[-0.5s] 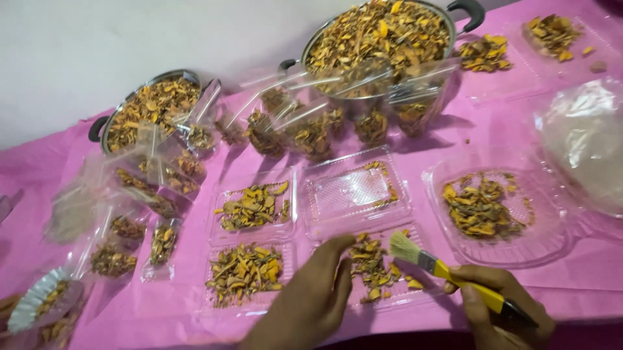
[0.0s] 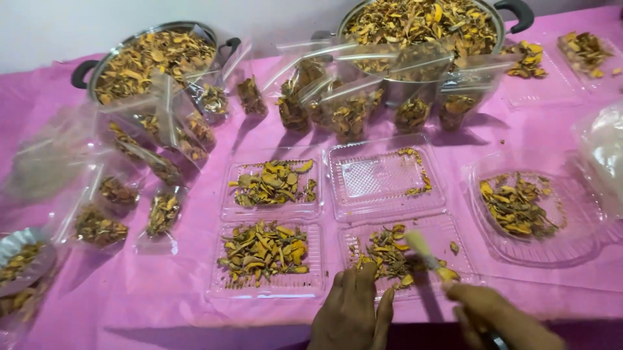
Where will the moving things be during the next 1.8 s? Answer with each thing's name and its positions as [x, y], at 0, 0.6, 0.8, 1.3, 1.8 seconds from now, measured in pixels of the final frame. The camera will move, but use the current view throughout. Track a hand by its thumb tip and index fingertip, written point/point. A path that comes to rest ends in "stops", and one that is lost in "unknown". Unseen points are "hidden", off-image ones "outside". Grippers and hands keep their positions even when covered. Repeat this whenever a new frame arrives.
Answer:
yellow and black paintbrush: [451, 282] [462, 285] [425, 289] [460, 254] [495, 267]
small pile of dried yellow-brown slices: [386, 256] [378, 263] [366, 260] [377, 270] [411, 265]
left hand: [391, 292]/[376, 266] [379, 293]/[365, 273] [379, 292]/[367, 273] [380, 293]/[373, 266] [406, 281]/[393, 264]
right hand: [469, 329]/[438, 299] [460, 301]/[442, 290] [427, 288]/[419, 283] [464, 269]/[453, 252] [508, 271]/[489, 263]

